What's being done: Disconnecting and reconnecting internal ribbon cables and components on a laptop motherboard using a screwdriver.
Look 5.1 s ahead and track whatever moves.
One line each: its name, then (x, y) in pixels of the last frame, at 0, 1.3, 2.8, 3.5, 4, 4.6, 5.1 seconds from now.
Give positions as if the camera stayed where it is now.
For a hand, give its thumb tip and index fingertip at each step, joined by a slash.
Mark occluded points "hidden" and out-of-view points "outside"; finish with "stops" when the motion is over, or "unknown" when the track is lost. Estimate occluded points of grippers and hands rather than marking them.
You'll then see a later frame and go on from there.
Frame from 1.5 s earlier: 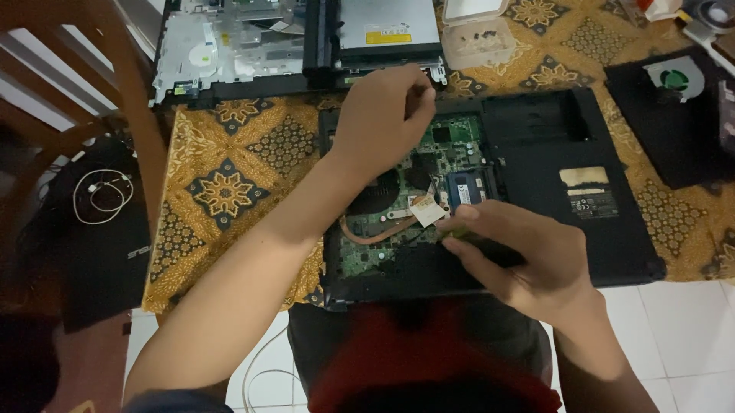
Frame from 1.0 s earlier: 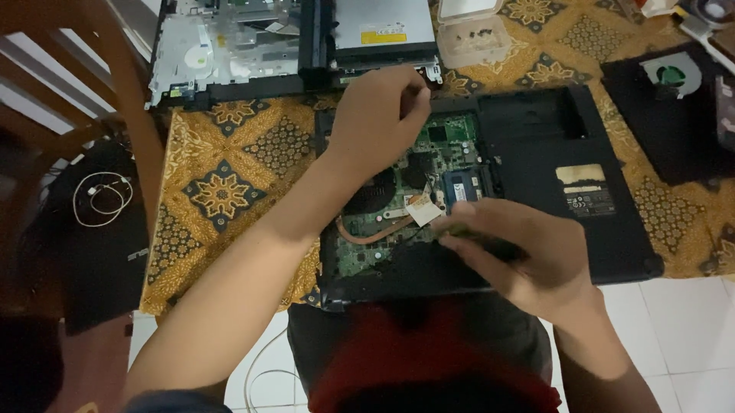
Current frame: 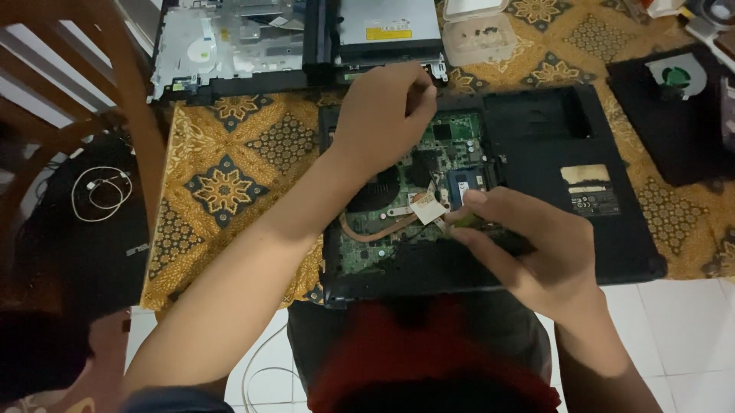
small screwdriver with yellow-green and black handle: (465, 221) (511, 359) hidden hidden hidden hidden hidden
left hand: (432, 89)/(427, 107) (428, 89)/(425, 102) (417, 98)/(410, 100) stops
right hand: (462, 236)/(472, 195) (517, 311)/(522, 330) (464, 228)/(448, 227) (468, 175)/(467, 233) (452, 184)/(464, 237) (449, 184)/(472, 227) (432, 196)/(468, 224)

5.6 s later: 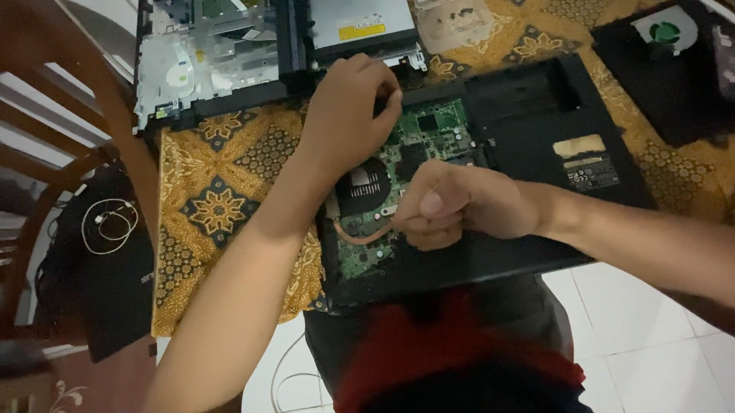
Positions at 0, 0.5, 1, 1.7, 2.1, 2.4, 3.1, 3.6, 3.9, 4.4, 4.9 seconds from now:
right hand: (416, 214)/(462, 209) (421, 240)/(452, 219) (419, 216)/(452, 237) (479, 181)/(481, 238) (460, 186)/(467, 240) (455, 187)/(465, 240) (437, 184)/(449, 240) (428, 184)/(456, 236) (419, 186)/(451, 233) (416, 187)/(453, 240) (410, 193)/(460, 230)

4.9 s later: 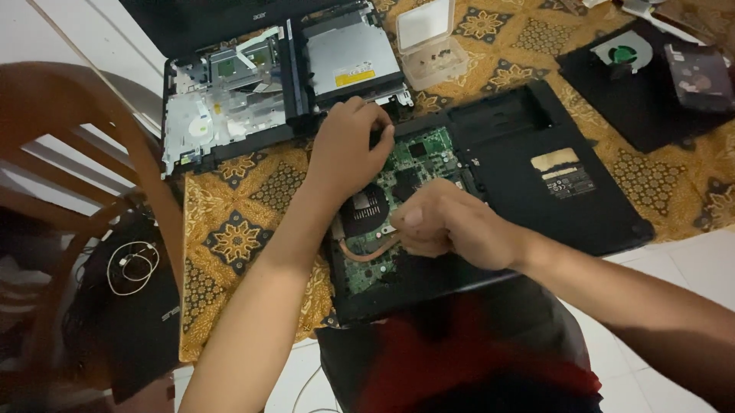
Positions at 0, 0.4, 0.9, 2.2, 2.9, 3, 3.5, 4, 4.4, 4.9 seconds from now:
right hand: (400, 213)/(446, 241) (403, 223)/(452, 242) (417, 209)/(420, 259) (431, 203)/(446, 251) (407, 211)/(431, 260) (407, 212)/(434, 260) (403, 217)/(437, 260) (402, 219)/(440, 260) (408, 216)/(438, 258) (422, 209)/(418, 251)

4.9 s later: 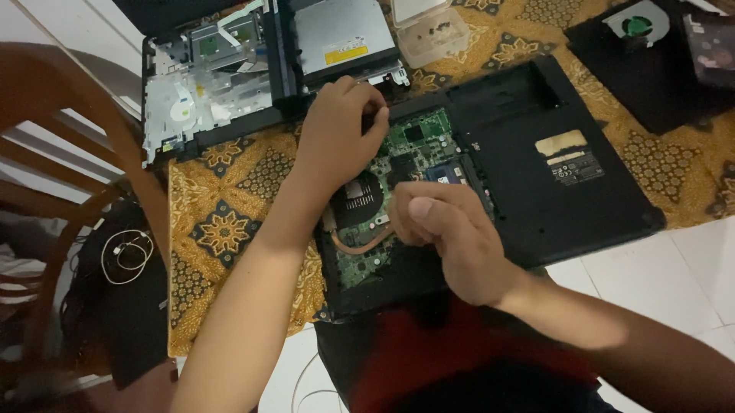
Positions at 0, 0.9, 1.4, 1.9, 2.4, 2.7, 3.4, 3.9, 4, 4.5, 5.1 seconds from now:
right hand: (418, 200)/(414, 244) (397, 205)/(428, 246) (391, 216)/(432, 244) (384, 223)/(428, 244) (383, 231)/(431, 245) (387, 223)/(414, 249) (397, 209)/(378, 237) (401, 210)/(391, 215) (394, 214)/(400, 230) (380, 243)/(358, 226) (402, 234)/(367, 211)

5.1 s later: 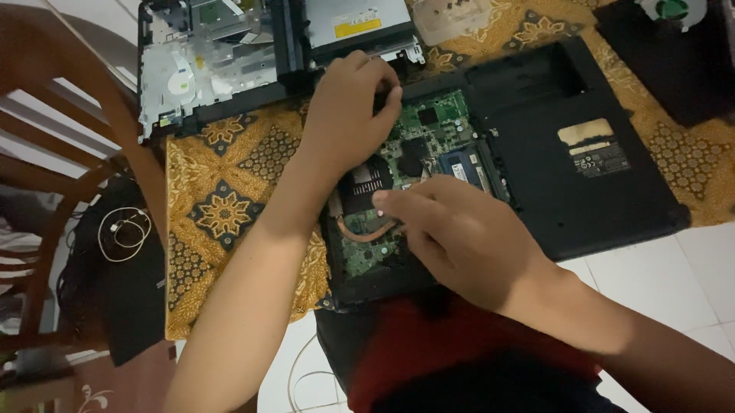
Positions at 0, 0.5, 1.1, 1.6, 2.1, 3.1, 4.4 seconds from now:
right hand: (415, 221)/(381, 195) (421, 224)/(407, 173) (426, 220)/(419, 176) (432, 224)/(418, 174) (432, 219)/(438, 169) (432, 205)/(433, 176) (439, 214)/(437, 176)

